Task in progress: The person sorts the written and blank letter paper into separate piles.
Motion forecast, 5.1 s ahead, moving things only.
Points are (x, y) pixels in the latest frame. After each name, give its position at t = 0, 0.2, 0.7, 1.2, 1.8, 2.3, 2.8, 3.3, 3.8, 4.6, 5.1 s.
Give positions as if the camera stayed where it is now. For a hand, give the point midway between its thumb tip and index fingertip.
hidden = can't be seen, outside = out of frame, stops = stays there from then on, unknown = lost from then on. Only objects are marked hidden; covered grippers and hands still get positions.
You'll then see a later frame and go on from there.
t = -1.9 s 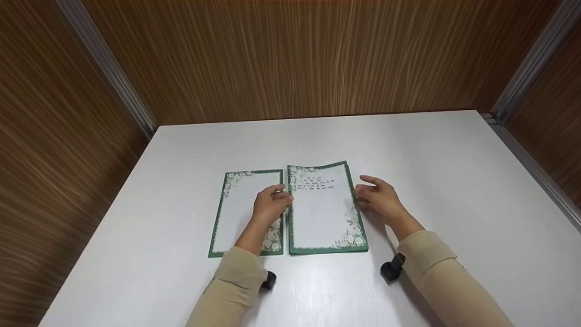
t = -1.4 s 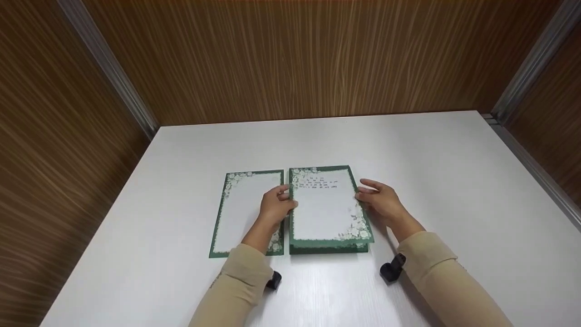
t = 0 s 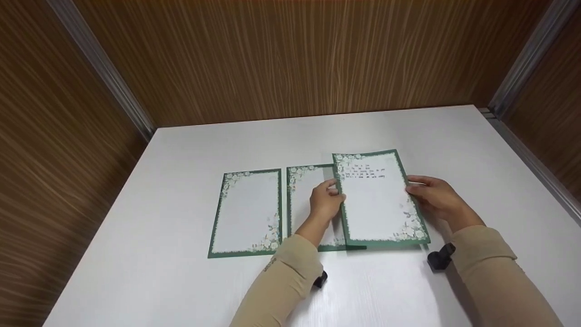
written green-bordered letter paper: (376, 197) (384, 198) (396, 199) (400, 201) stops
left hand: (345, 185) (352, 186) (364, 187) (367, 192) (369, 192) (368, 188) (343, 181) (313, 177) (295, 179) (292, 182) (291, 183)
right hand: (411, 181) (418, 181) (429, 182) (432, 182) (438, 182) (442, 171) (432, 162) (405, 163) (376, 170) (362, 178) (360, 179)

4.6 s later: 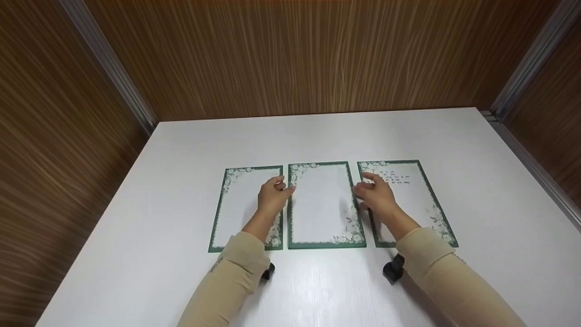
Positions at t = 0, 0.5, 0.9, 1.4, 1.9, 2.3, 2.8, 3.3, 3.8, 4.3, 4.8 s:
blank green-bordered letter paper: (323, 203) (323, 201) (321, 200) (308, 198) (286, 198) (269, 200) (255, 203) (249, 205) stops
left hand: (293, 179) (293, 179) (291, 184) (281, 185) (258, 186) (242, 188) (229, 190) (222, 193) stops
right hand: (364, 177) (362, 177) (358, 182) (346, 184) (324, 187) (308, 189) (294, 192) (287, 193) (287, 193) (288, 192) (293, 189)

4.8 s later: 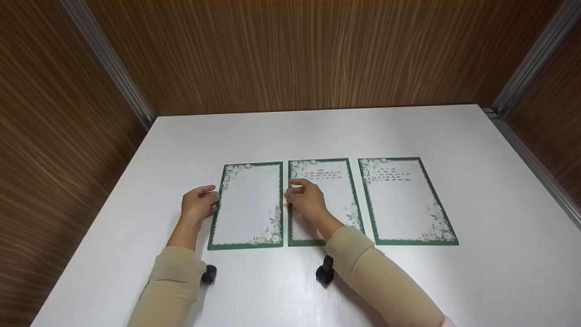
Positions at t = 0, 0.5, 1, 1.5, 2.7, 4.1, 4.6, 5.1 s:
written green-bordered letter paper: (324, 200) (324, 200) (324, 200) (324, 200) (323, 199) (351, 195) (373, 196) (392, 198)
left hand: (221, 188) (242, 185) (271, 182) (289, 184) (292, 184) (321, 186) (343, 187) (361, 189)
right hand: (293, 186) (309, 179) (325, 173) (346, 170) (361, 173) (385, 176) (407, 178) (424, 179)

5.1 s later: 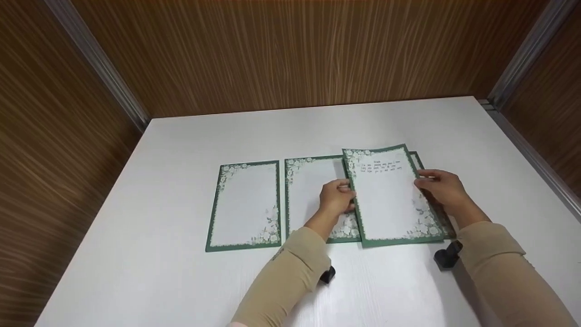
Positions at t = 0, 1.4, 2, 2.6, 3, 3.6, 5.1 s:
written green-bordered letter paper: (389, 193) (402, 194) stops
left hand: (358, 185) (367, 185) (357, 180) (329, 175) (311, 174) (289, 175) (288, 181)
right hand: (421, 173) (437, 175) (441, 169) (414, 162) (390, 165) (367, 169) (355, 177)

